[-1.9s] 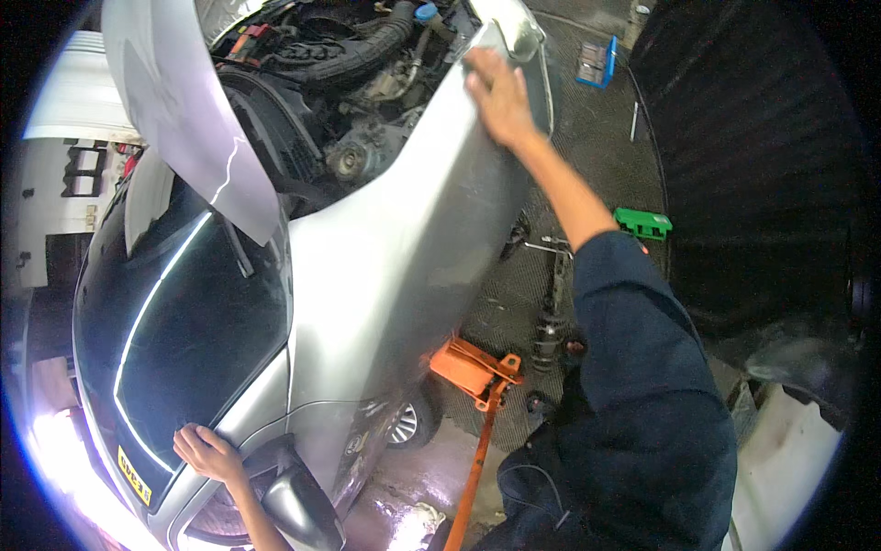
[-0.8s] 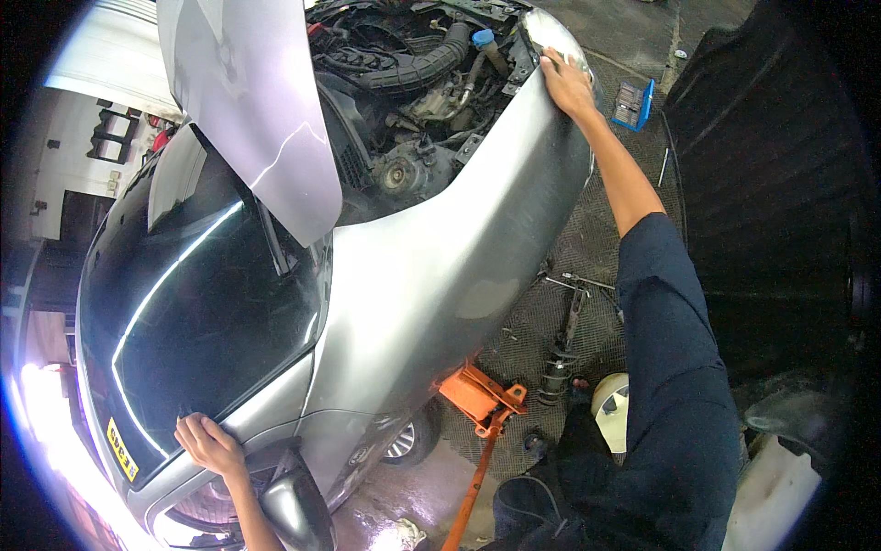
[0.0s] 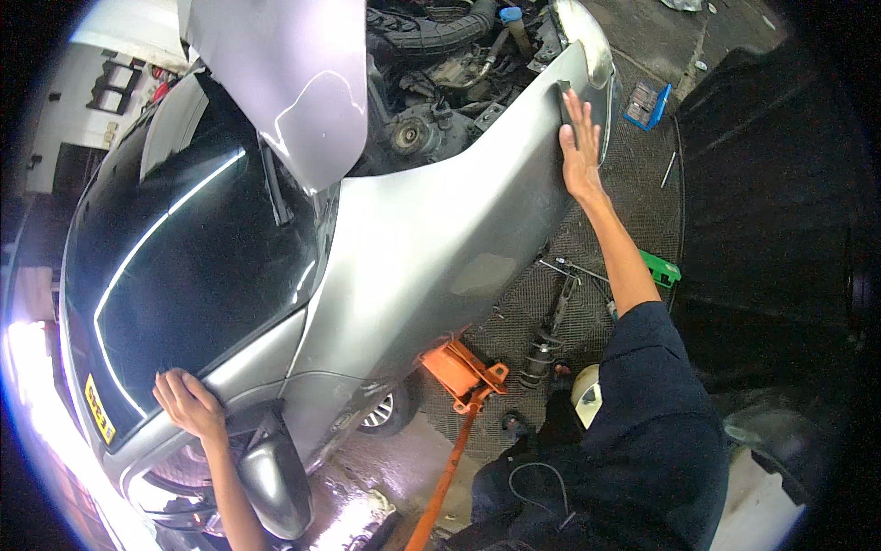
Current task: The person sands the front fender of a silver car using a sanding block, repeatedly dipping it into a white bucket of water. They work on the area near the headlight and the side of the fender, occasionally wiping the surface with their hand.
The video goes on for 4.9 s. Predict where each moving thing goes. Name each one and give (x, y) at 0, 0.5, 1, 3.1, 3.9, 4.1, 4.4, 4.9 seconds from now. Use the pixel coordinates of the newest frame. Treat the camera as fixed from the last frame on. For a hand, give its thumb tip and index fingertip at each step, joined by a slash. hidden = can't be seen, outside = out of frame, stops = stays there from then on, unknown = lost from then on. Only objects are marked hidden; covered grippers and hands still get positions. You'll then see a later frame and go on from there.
dark sandpaper sanding block: (567, 105) (587, 60) (460, 201) (342, 342) (372, 262) (348, 307) (338, 301) (385, 239)
left hand: (182, 375)/(179, 373) (186, 347)/(182, 345) (189, 342)/(186, 348) (186, 352)/(182, 354) (187, 347)/(183, 342) (189, 348)/(185, 346) stops
right hand: (565, 123)/(566, 93) (574, 62)/(585, 43) (463, 227)/(462, 187) (357, 358)/(336, 331) (381, 282)/(366, 246) (366, 314)/(347, 284) (352, 324)/(334, 299) (378, 254)/(377, 207)

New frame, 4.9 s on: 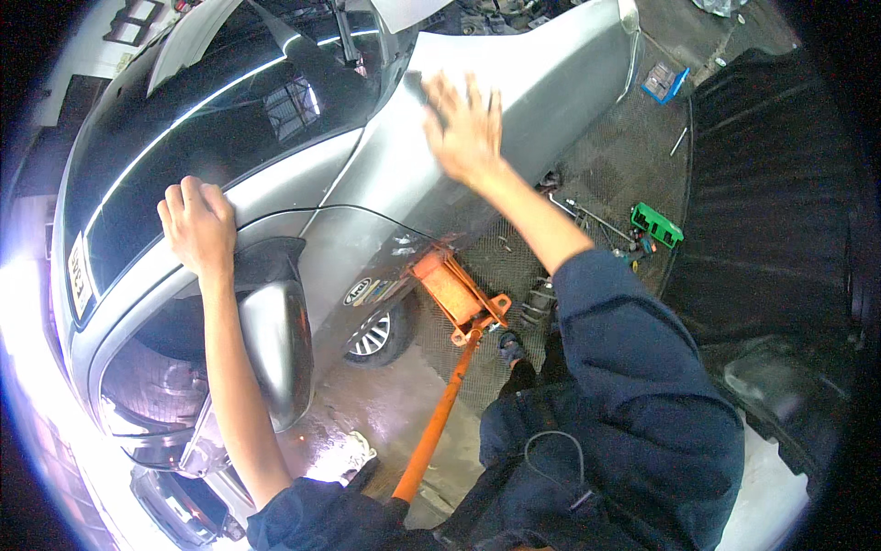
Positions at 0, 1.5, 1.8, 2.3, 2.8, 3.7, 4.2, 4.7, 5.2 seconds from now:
dark sandpaper sanding block: (432, 99) (579, 356) (584, 361) (579, 337) (579, 308) (569, 182) (523, 68) (556, 55) (620, 37)
white plastic bucket: (597, 346) (597, 346) (597, 346) (593, 351) (606, 352) (643, 330) stops
left hand: (202, 185)/(197, 187) (577, 356)/(571, 351) (587, 353)/(580, 346) (559, 337)/(568, 316) (573, 345)/(583, 324) (333, 86)/(325, 67) (343, 146)/(328, 115) (355, 142)/(339, 111) (354, 142)/(339, 110)
right hand: (422, 113)/(430, 70) (575, 369)/(599, 357) (581, 364)/(587, 356) (575, 333)/(575, 335) (591, 342)/(587, 335) (580, 190)/(571, 179) (514, 94)/(536, 62) (545, 85)/(557, 53) (597, 40)/(613, 35)

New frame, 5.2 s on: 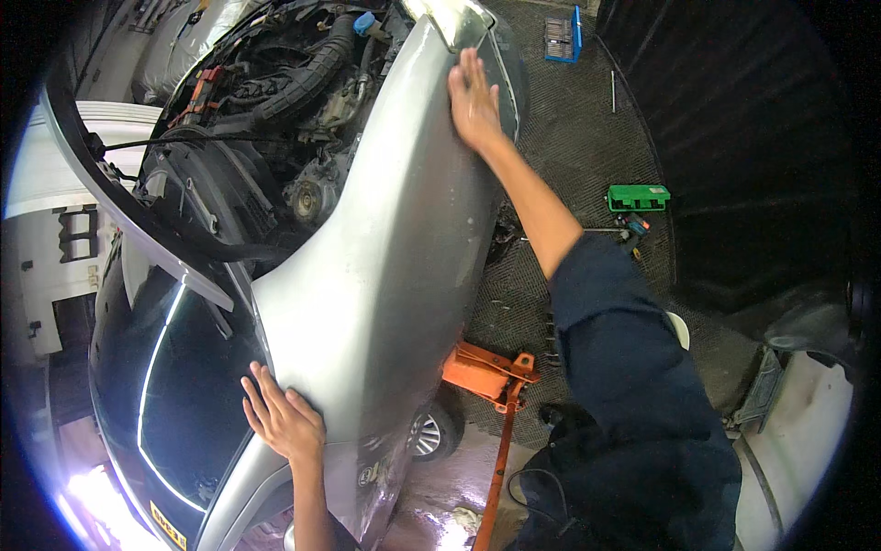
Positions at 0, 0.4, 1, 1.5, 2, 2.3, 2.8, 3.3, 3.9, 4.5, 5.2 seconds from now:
dark sandpaper sanding block: (465, 66) (443, 72) (514, 60) (476, 65) (397, 203) (447, 78) (403, 202) (474, 91) (479, 52) (469, 91) (476, 87)
right hand: (440, 98)/(459, 66) (422, 115)/(434, 78) (494, 58)/(499, 48) (449, 91)/(460, 63) (397, 216)/(405, 165) (418, 107)/(445, 76) (396, 215)/(408, 164) (468, 95)/(475, 77) (477, 51)/(477, 50) (451, 95)/(463, 74) (469, 110)/(483, 87)

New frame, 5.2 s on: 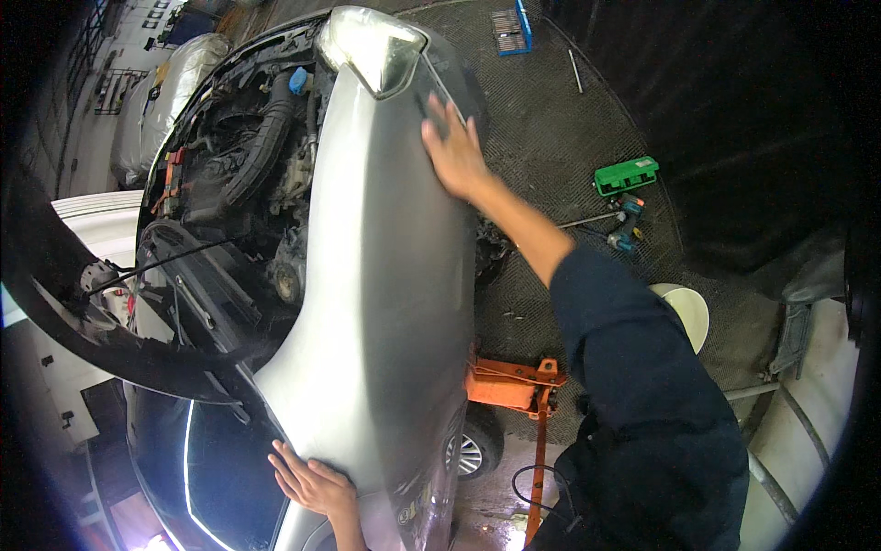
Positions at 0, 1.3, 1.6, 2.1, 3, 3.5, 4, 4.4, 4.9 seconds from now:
dark sandpaper sanding block: (432, 113) (420, 110) (414, 258) (420, 281) (412, 287) (386, 185) (445, 111) (441, 189) (461, 142)
right hand: (429, 142)/(440, 110) (408, 142)/(414, 101) (410, 278)/(405, 224) (416, 291)/(406, 243) (406, 300)/(399, 245) (390, 221)/(389, 168) (425, 151)/(434, 114) (432, 217)/(433, 169) (462, 160)/(458, 132)

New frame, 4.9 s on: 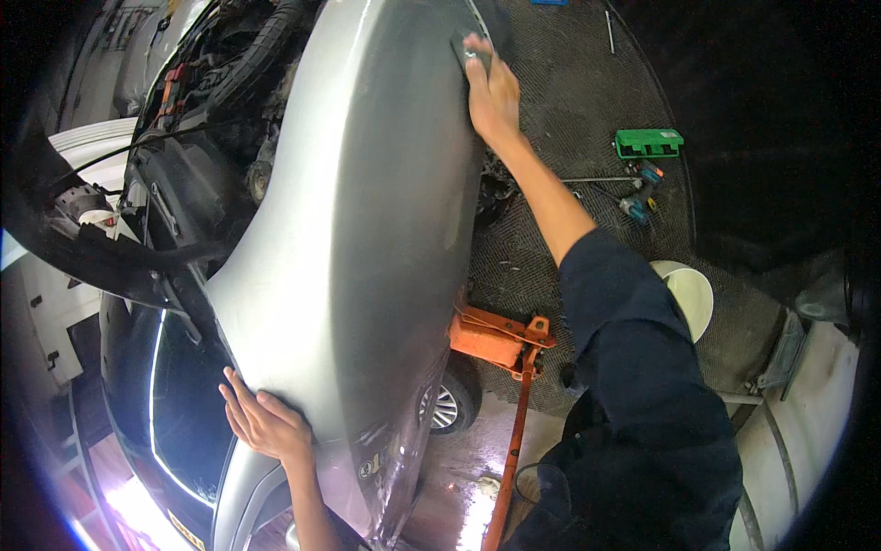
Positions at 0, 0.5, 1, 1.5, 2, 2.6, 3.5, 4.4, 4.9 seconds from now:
dark sandpaper sanding block: (469, 54) (496, 77) (476, 59) (439, 170) (451, 169) (451, 109) (393, 126) (407, 50) (439, 23)
right hand: (469, 71)/(467, 44) (481, 109)/(465, 94) (471, 82)/(463, 65) (436, 181)/(439, 133) (462, 160)/(449, 130) (434, 129)/(456, 95) (393, 135)/(404, 83) (389, 102)/(403, 59) (406, 31)/(422, 8)

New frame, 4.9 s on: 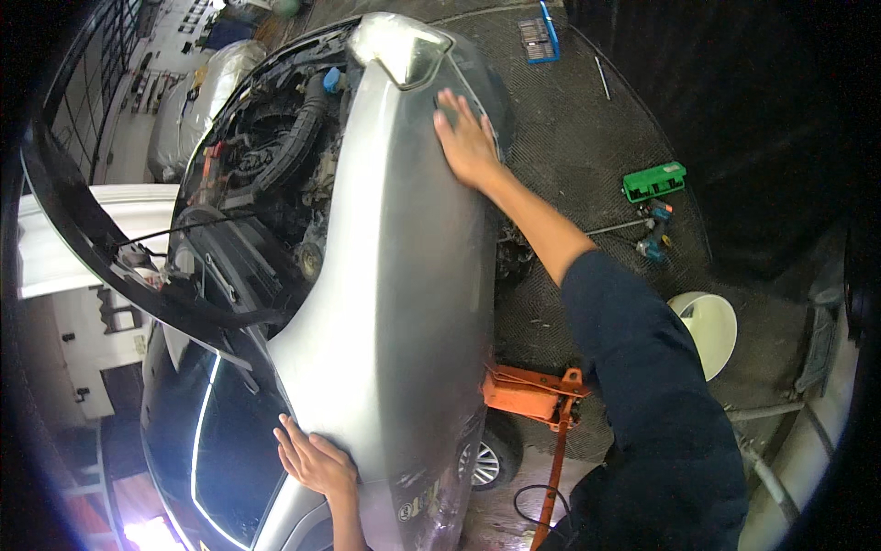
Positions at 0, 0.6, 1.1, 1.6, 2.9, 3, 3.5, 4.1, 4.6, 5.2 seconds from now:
dark sandpaper sanding block: (447, 112) (678, 360) (675, 333) hidden (447, 285) (378, 366) (384, 217) (470, 354) (434, 373) (440, 248)
white plastic bucket: (705, 333) (705, 333) (701, 342) (685, 347) stops
left hand: (310, 437)/(285, 421) (454, 402)/(432, 382) (657, 353)/(656, 322) (640, 370)/(637, 348) (279, 395)/(258, 378) (301, 397)/(270, 378) (299, 407)/(269, 388) stops
right hand: (421, 123)/(432, 97) (680, 355)/(677, 350) (669, 335)/(671, 331) (683, 320)/(684, 320) (448, 313)/(442, 283) (390, 387)/(376, 355) (392, 250)/(386, 204) (453, 361)/(448, 326) (435, 360)/(419, 338) (436, 282)/(437, 239)

